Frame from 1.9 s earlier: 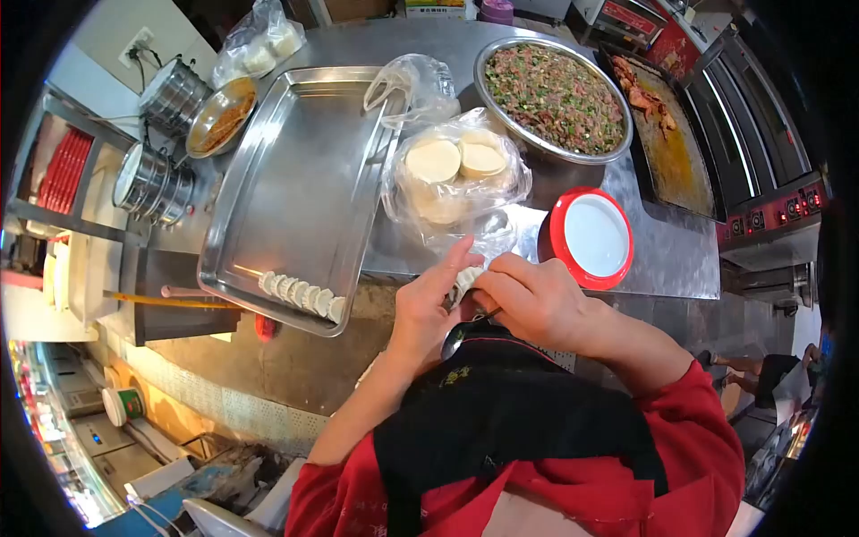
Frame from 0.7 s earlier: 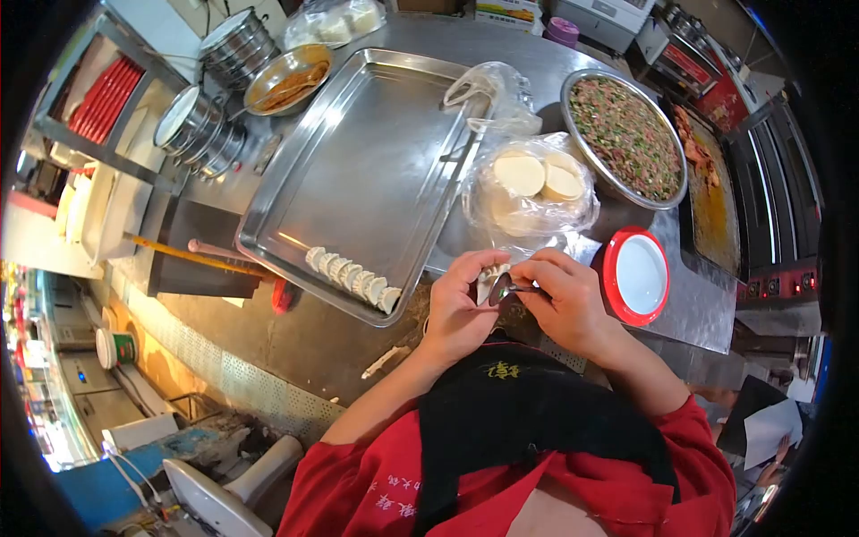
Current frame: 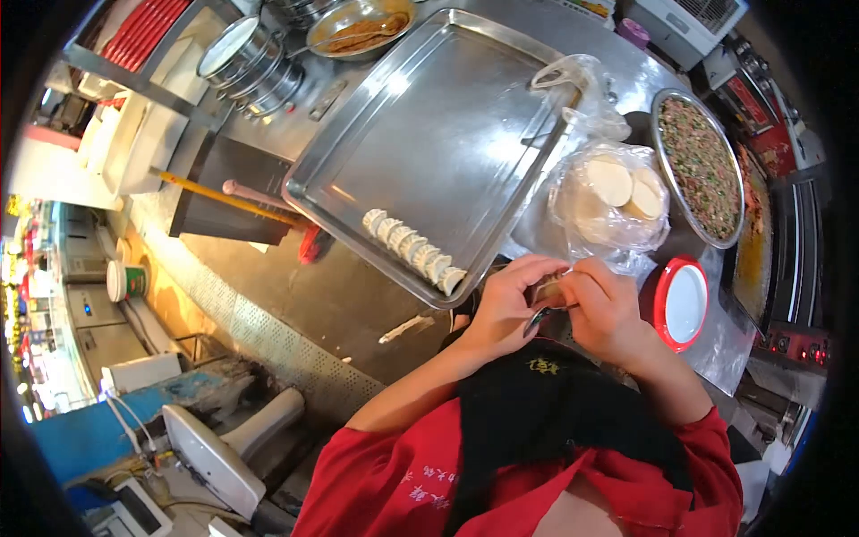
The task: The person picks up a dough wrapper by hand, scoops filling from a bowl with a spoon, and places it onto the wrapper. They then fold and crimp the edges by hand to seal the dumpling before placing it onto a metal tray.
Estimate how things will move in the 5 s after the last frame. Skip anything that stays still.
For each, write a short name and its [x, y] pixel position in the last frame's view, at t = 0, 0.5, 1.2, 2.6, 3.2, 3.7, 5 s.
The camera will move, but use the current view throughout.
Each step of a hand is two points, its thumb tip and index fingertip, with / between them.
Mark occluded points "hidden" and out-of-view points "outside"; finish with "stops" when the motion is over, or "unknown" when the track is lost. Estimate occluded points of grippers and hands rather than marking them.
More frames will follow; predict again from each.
metal spoon: [546, 311] [554, 274] [554, 273] [707, 258] [710, 210] [711, 219] [702, 251]
pleated dumpling: [548, 287] [355, 204] [361, 211] stops
dough wrapper / dumpling: hidden hidden hidden [628, 181] [666, 191] [672, 254] [680, 236]
left hand: [541, 310]/[563, 265] [359, 206]/[355, 192] [351, 208]/[365, 200] [622, 194]/[627, 185] [657, 160]/[666, 164] [679, 231]/[674, 239] [675, 206]/[686, 222]
right hand: [567, 297]/[568, 292] [553, 284]/[564, 279] [554, 283]/[565, 281] [713, 274]/[708, 272] [713, 229]/[713, 226] [720, 230]/[719, 233] [702, 275]/[708, 257]

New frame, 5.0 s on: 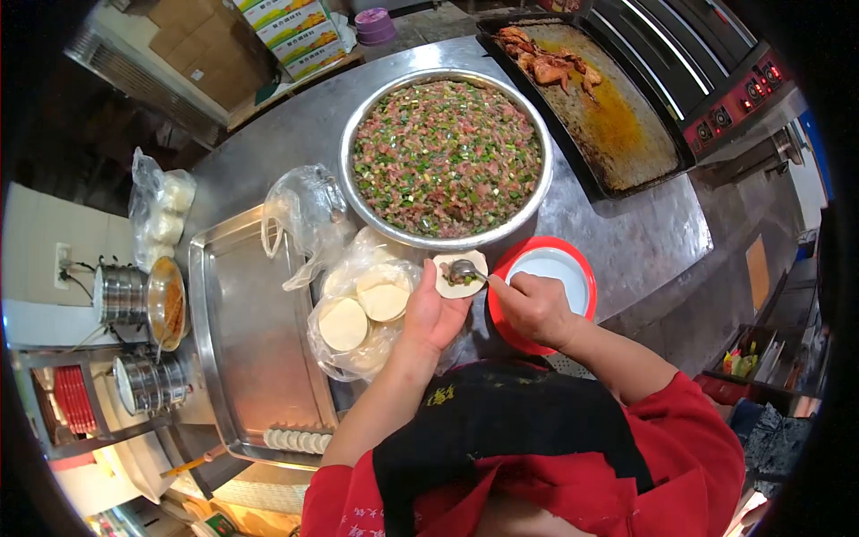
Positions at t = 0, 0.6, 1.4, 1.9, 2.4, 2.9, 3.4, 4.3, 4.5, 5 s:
metal spoon: [483, 278] [540, 303] [576, 324] [583, 315] [621, 310] [590, 337] [505, 474] [548, 479] [577, 457] [587, 430]
dough wrapper / dumpling: [459, 274] [499, 290] [524, 298] [538, 326] [556, 329] [592, 328] [495, 455] [512, 495] [552, 469] [568, 444]
left hand: [426, 257]/[458, 248] [468, 272]/[506, 269] [501, 278]/[529, 275] [514, 286]/[550, 294] [535, 286]/[568, 301] [560, 297]/[598, 304] [478, 425]/[500, 417] [501, 501]/[515, 493] [546, 485]/[560, 470] [561, 457]/[570, 445]
right hand: [508, 296]/[494, 280] [557, 330]/[555, 313] [593, 338]/[587, 328] [596, 333]/[590, 325] [634, 334]/[628, 328] [599, 361]/[607, 345] [504, 482]/[512, 473] [523, 506]/[526, 487] [563, 478]/[564, 469] [579, 449]/[580, 435]

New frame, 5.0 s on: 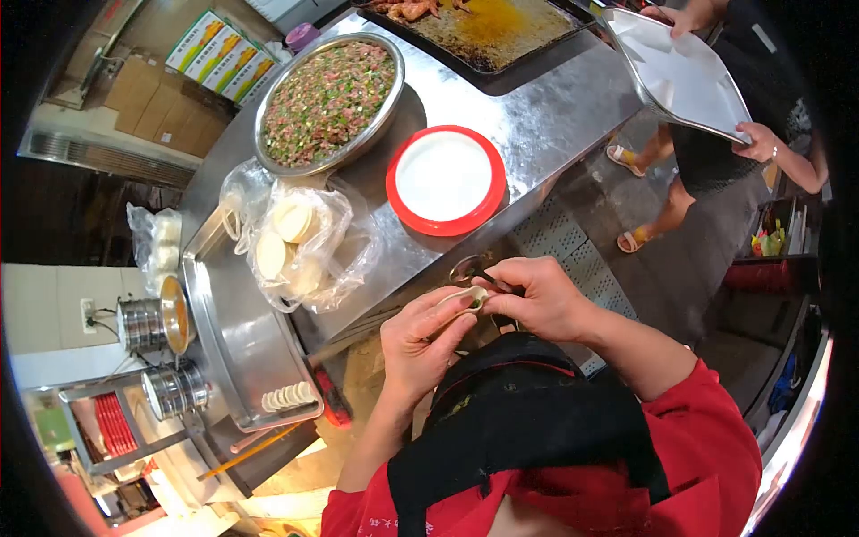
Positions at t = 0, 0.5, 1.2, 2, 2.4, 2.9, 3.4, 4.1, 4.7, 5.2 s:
metal spoon: [489, 278] [448, 303] [442, 338] [442, 360] [454, 352] [446, 335] [443, 336] [452, 335] [447, 335] [444, 333]
dough wrapper / dumpling: [467, 299] [425, 330] [434, 353] [430, 371] [428, 364] [428, 345] [429, 351] [430, 346] stops
left hand: [469, 321]/[467, 298] [435, 346]/[431, 326] [430, 367]/[437, 355] [431, 381]/[432, 369] [426, 374]/[423, 358] [425, 359]/[428, 344] [423, 365]/[424, 348] [425, 353]/[422, 341] [433, 353]/[431, 341] [428, 348]/[428, 337]
right hand: [485, 304]/[485, 288] [447, 328]/[456, 319] [445, 365]/[444, 342] [443, 380]/[444, 364] [447, 369]/[459, 364] [443, 357]/[458, 348] [438, 363]/[447, 349] [447, 356]/[460, 347] [453, 355]/[455, 342] [447, 350]/[450, 339]

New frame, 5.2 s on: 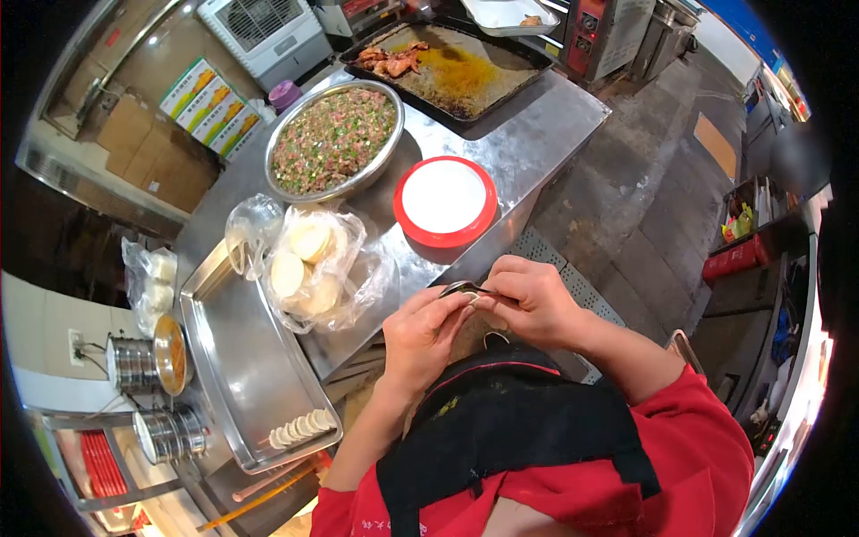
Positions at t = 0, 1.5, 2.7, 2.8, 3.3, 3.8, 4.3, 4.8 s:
metal spoon: [481, 290] [463, 303] [424, 332] [417, 326] [380, 357] [358, 359] [340, 352] [332, 336]
dough wrapper / dumpling: [471, 299] [466, 336] [406, 328] [403, 331] [380, 359] [254, 444] [266, 440] [268, 443]
left hand: [467, 309]/[467, 296] [451, 322]/[452, 289] [425, 336]/[407, 297] [422, 338]/[405, 301] [395, 352]/[384, 327] [259, 440]/[251, 438] [266, 444]/[263, 436] [264, 439]/[265, 433]
right hand: [485, 305]/[486, 295] [462, 319]/[465, 312] [426, 330]/[428, 319] [426, 332]/[426, 321] [391, 356]/[376, 352] [365, 367]/[362, 358] [345, 362]/[347, 356] [336, 347]/[342, 339]

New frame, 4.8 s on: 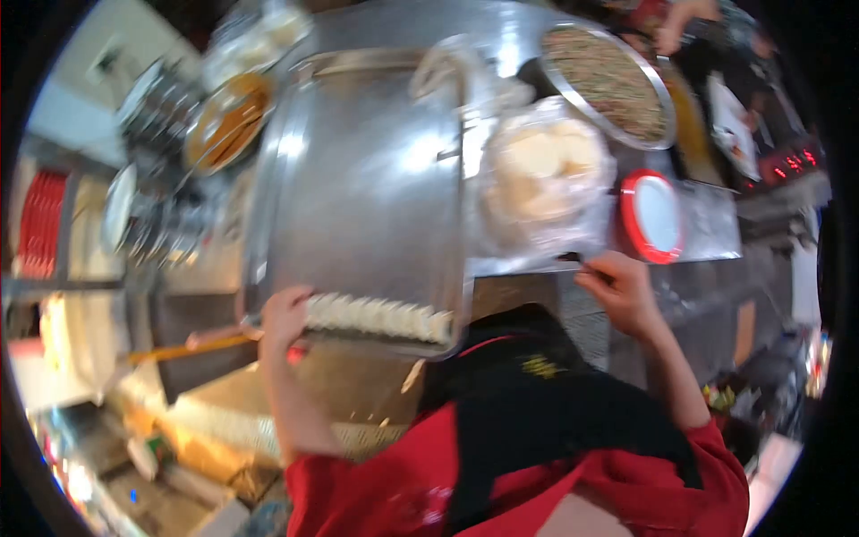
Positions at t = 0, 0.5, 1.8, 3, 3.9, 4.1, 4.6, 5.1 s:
metal spoon: [582, 264] [550, 173] [642, 110] [653, 128] [680, 185] [694, 214] [703, 213] [698, 190]
round dough wrapper: hidden hidden [615, 169] [619, 153] [646, 175] [648, 175] [665, 185] [670, 196]
left hand: [311, 302]/[311, 292] [381, 244]/[371, 227] [609, 148]/[610, 154] [606, 131]/[618, 138] [631, 149]/[646, 161] [636, 151]/[650, 163] [656, 161]/[668, 173] [654, 154]/[677, 182]
right hand: [583, 279]/[590, 275] [569, 175]/[564, 168] [656, 124]/[654, 124] [666, 134]/[662, 137] [690, 213]/[691, 192] [698, 229]/[698, 219] [712, 232]/[708, 223] [708, 207]/[703, 199]

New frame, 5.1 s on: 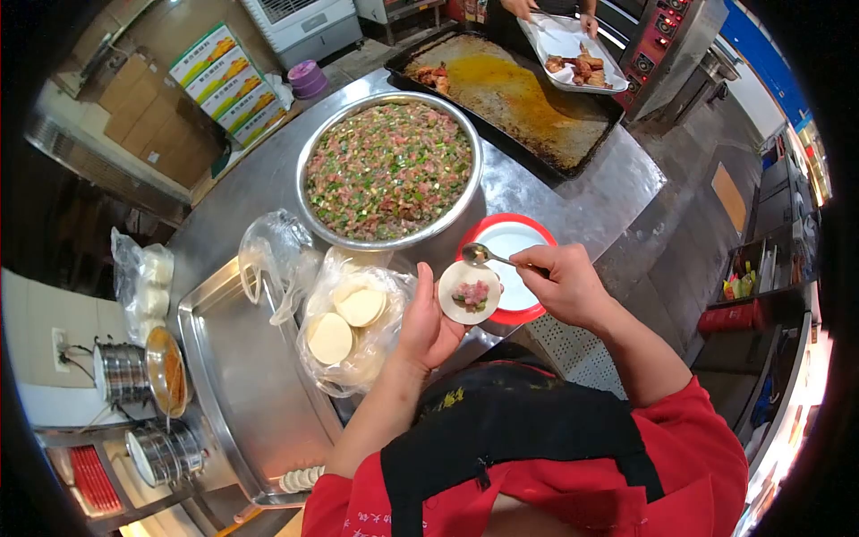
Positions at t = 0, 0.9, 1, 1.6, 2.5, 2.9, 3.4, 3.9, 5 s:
metal spoon: [499, 259] [519, 248] [525, 255] [465, 311] [428, 298] [421, 207] [409, 215] [410, 221] [444, 277]
round dough wrapper: [468, 291] [464, 309] [460, 306] [458, 282] [424, 312] [400, 305] [399, 289] [399, 274] hidden
left hand: [421, 264]/[476, 261] [418, 274]/[475, 282] [415, 273]/[471, 280] [409, 270]/[462, 261] [391, 306]/[410, 285] [368, 310]/[385, 290] unknown
right hand: [523, 271]/[514, 263] [537, 257]/[530, 255] [543, 259]/[540, 258] [479, 317]/[482, 302] [447, 314]/[454, 310] [440, 207]/[438, 206] [435, 225]/[436, 220] [427, 213]/[427, 221] [485, 290]/[473, 280]

